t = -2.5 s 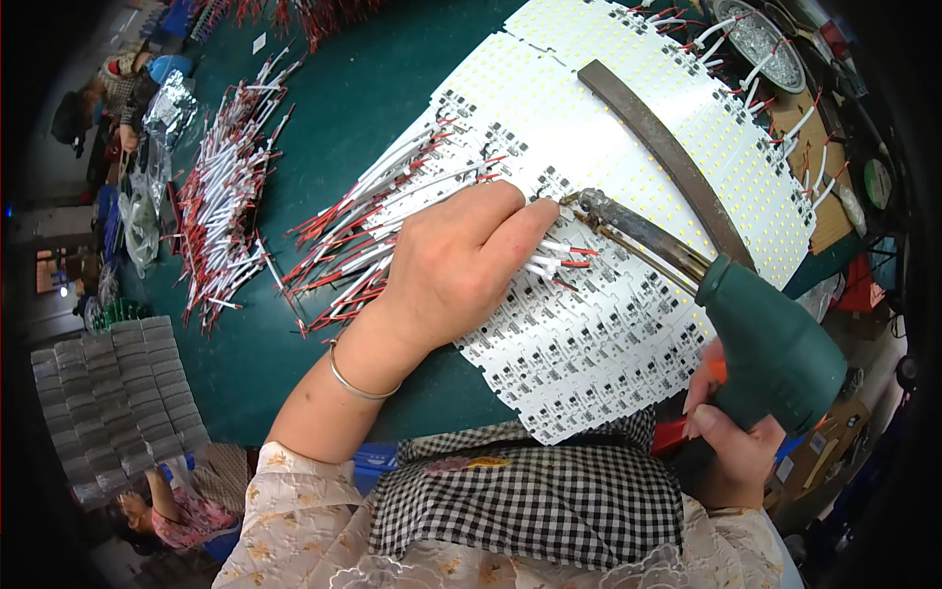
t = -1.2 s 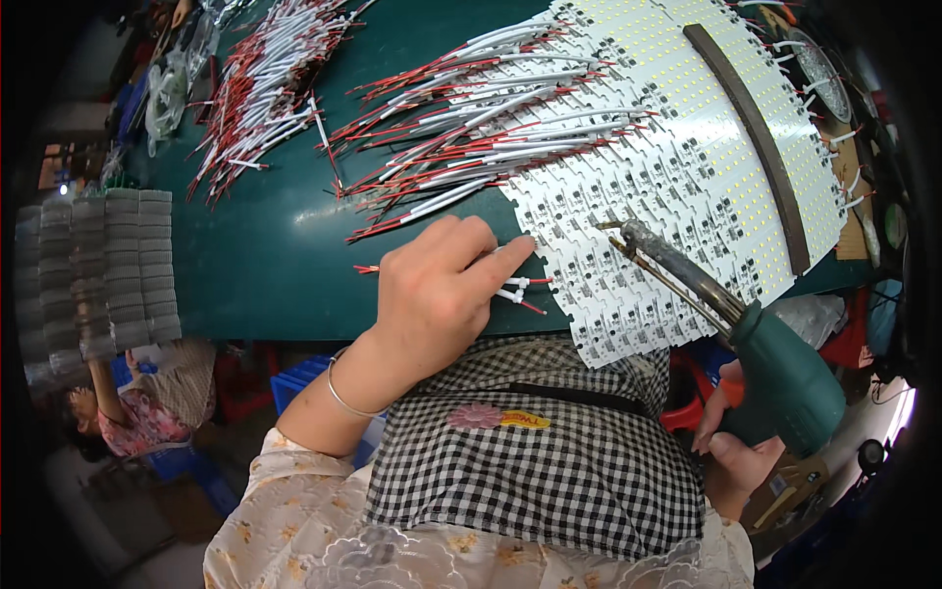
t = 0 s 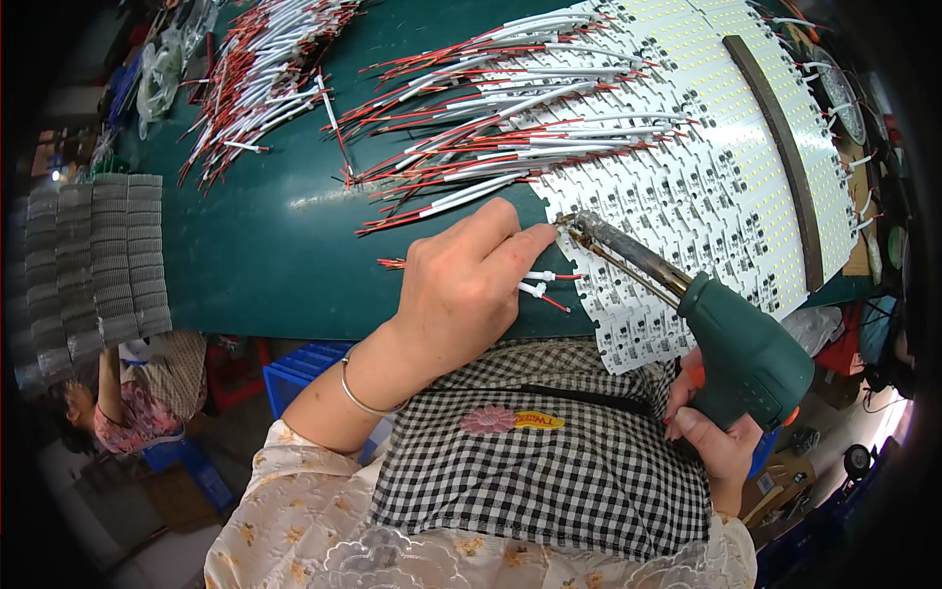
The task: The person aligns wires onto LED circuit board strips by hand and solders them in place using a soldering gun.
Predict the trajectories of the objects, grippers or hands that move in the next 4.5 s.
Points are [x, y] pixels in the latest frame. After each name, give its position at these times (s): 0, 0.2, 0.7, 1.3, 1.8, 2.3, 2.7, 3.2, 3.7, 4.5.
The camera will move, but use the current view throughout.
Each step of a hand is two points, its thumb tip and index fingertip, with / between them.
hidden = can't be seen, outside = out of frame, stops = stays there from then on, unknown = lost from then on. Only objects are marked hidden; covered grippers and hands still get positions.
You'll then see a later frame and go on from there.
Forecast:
green soldering gun: [717, 312] [754, 307] [753, 337] [718, 331] [775, 320] [780, 315] [764, 311] [761, 307] [741, 311] [728, 306]
small bunch of red-and-white wires: [478, 272] [480, 272] [478, 253] [479, 255] [478, 262] [474, 248] [477, 249] [472, 254] [474, 259] [479, 264]
left hand: [506, 253]/[540, 231] [507, 252]/[539, 232] [487, 251]/[547, 234] [489, 253]/[549, 237] [498, 257]/[547, 239] [495, 234]/[547, 198] [493, 235]/[549, 210] [490, 240]/[549, 221] [500, 250]/[554, 222] [510, 254]/[557, 221]
right hand: [676, 415]/[694, 341] [709, 412]/[720, 340] [708, 432]/[723, 359] [678, 431]/[700, 352] [713, 433]/[726, 353] [726, 419]/[740, 343] [716, 414]/[730, 342] [713, 412]/[728, 338] [690, 429]/[701, 348] [687, 407]/[701, 344]

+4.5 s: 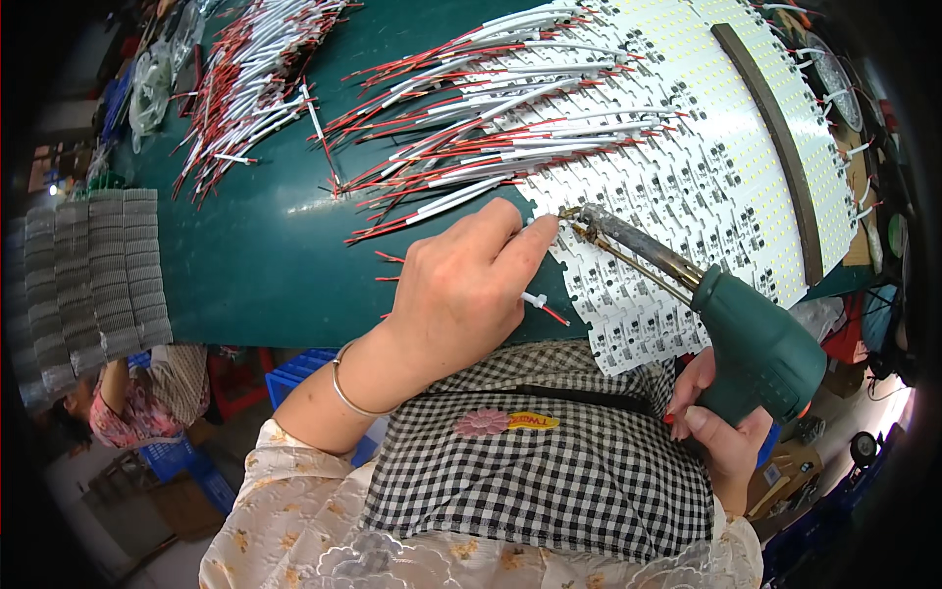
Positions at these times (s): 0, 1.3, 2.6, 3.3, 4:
green soldering gun: [729, 303] [726, 333] [773, 323] [758, 309] [736, 300]
small bunch of red-and-white wires: [471, 271] [474, 264] [474, 258] stops
left hand: [503, 259]/[549, 224] [494, 251]/[550, 233] [527, 238]/[565, 203] [527, 227]/[563, 212] [538, 228]/[565, 215]
right hand: [690, 409]/[703, 344] [687, 432]/[706, 382] [725, 423]/[739, 346] [714, 415]/[728, 342] [699, 404]/[718, 327]

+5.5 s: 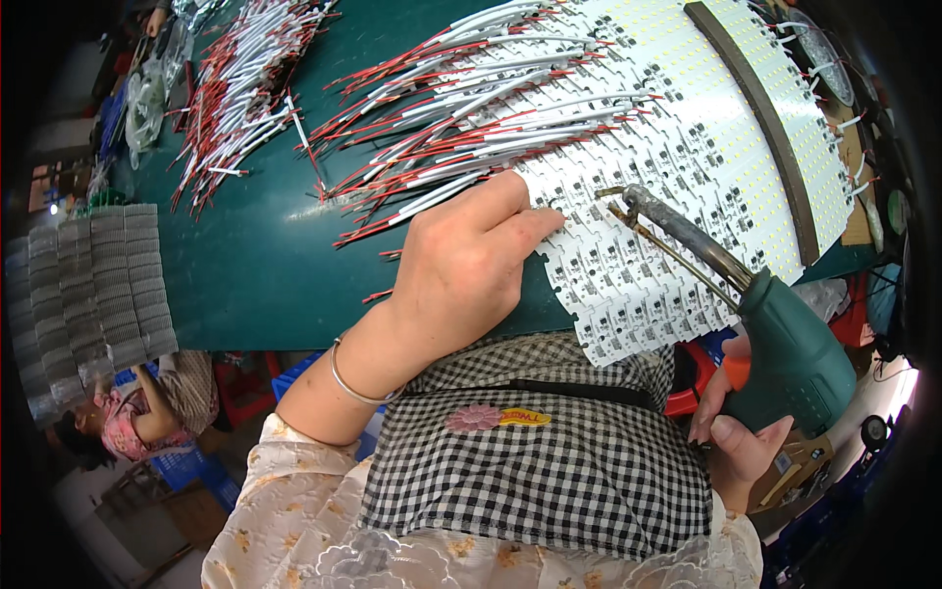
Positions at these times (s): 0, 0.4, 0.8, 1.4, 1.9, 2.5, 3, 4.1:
green soldering gun: [773, 309] [784, 302] [831, 258] [811, 247] [818, 245] hidden [865, 204] [801, 309]
thick bundle of red-and-white wires: hidden hidden [235, 145] [235, 145] [246, 147] [179, 186] [220, 203] [500, 272]
left hand: [507, 232]/[557, 216] [492, 238]/[517, 224] [268, 147]/[264, 146] [244, 176]/[240, 142] [277, 146]/[269, 120] [189, 134]/[154, 136] [240, 160]/[179, 142] [526, 256]/[557, 221]
right hand: [714, 415]/[733, 335] [727, 409]/[748, 316] [766, 386]/[784, 278] [750, 364]/[777, 263] [755, 366]/[780, 261] [841, 354]/[882, 240] [790, 346]/[815, 232] [738, 412]/[759, 320]

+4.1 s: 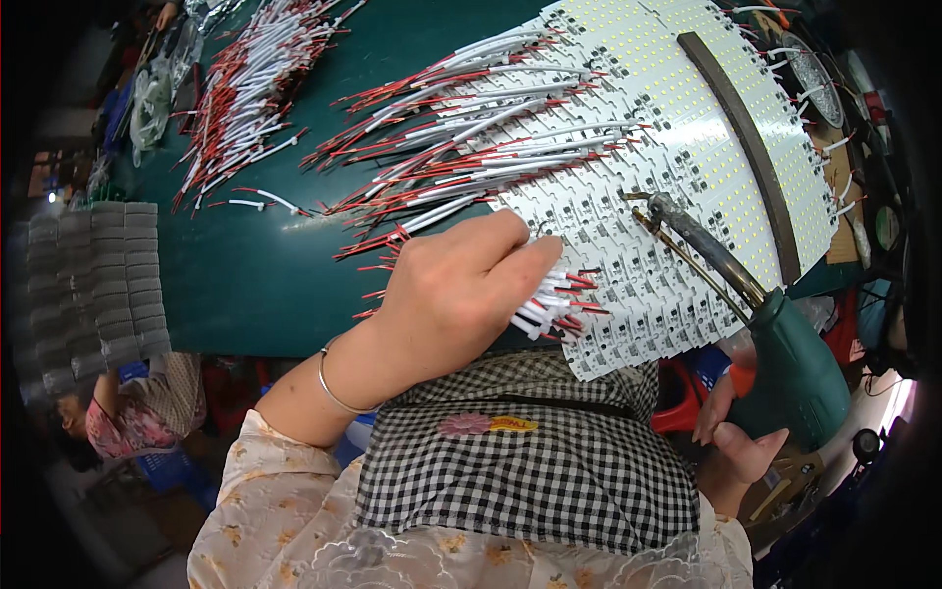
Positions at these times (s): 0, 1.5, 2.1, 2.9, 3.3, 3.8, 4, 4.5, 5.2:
green soldering gun: [782, 328] [772, 318] [760, 360] [768, 357] [791, 336] [779, 338] [775, 337] [758, 333] [766, 320]
thick bundle of red-and-white wires: [493, 290] [513, 273] [504, 276] [507, 283] [511, 274] [512, 264] [513, 268] stops
left hand: [518, 275]/[548, 243] [530, 263]/[555, 234] [530, 261]/[555, 240] [525, 275]/[557, 244] [533, 262]/[576, 211] [534, 252]/[565, 218] [538, 259]/[574, 224] [533, 257]/[573, 225] [542, 254]/[570, 223]
right hand: [718, 426]/[741, 339] [722, 413]/[730, 342] [712, 441]/[723, 371] [717, 434]/[728, 367] [728, 440]/[742, 358] [724, 436]/[739, 354] [720, 434]/[734, 352] [705, 425]/[719, 357] [711, 414]/[728, 358]

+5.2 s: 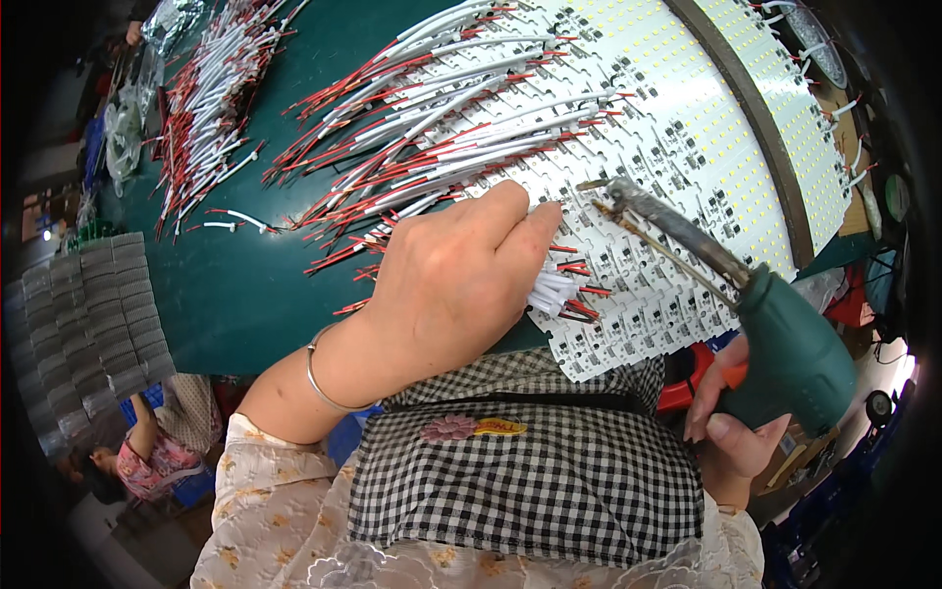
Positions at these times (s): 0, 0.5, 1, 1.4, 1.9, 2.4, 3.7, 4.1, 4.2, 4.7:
green soldering gun: [773, 306] [788, 338] [751, 343] [757, 350] [817, 327] [806, 325] [763, 319] [758, 312] [783, 311] [791, 339]
thick bundle of red-and-white wires: [489, 277] [487, 265] [493, 283] [496, 287] [491, 297] [502, 269] [506, 261] stops
left hand: [518, 249]/[545, 212] [521, 251]/[549, 216] [522, 263]/[559, 221] [529, 273]/[565, 219] [515, 268]/[561, 208] [540, 237]/[565, 206] [546, 239]/[574, 204] unknown
right hand: [712, 412]/[732, 345] [725, 439]/[745, 354] [693, 433]/[711, 374] [678, 436]/[711, 372] [747, 431]/[761, 337] [740, 429]/[757, 336] [710, 414]/[726, 338] [711, 406]/[728, 344] [722, 411]/[740, 333] [730, 434]/[749, 348]

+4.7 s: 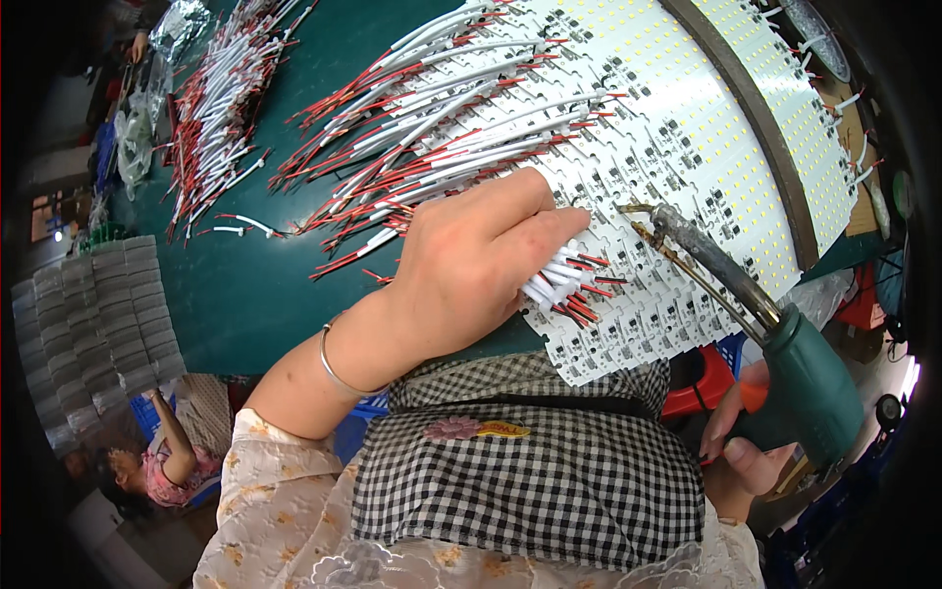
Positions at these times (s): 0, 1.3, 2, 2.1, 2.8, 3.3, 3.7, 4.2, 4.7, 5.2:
green soldering gun: [795, 345] [808, 340] [807, 336] [805, 333] [791, 329] [776, 317] [766, 321] [803, 337] [775, 350] [798, 351]
left hand: [549, 246]/[575, 209] [550, 254]/[570, 215] [544, 230]/[578, 188] [540, 231]/[576, 193] [545, 232]/[578, 195] [552, 235]/[587, 195] [553, 236]/[582, 196] [548, 237]/[583, 198] [558, 248]/[594, 211] [554, 245]/[591, 209]
right hand: [730, 442]/[752, 354] [739, 444]/[760, 350] [738, 442]/[762, 344] [734, 439]/[759, 344] [723, 433]/[746, 344] [712, 418]/[736, 341] [705, 416]/[738, 340] [731, 436]/[759, 349] [711, 438]/[733, 367] [723, 444]/[747, 364]

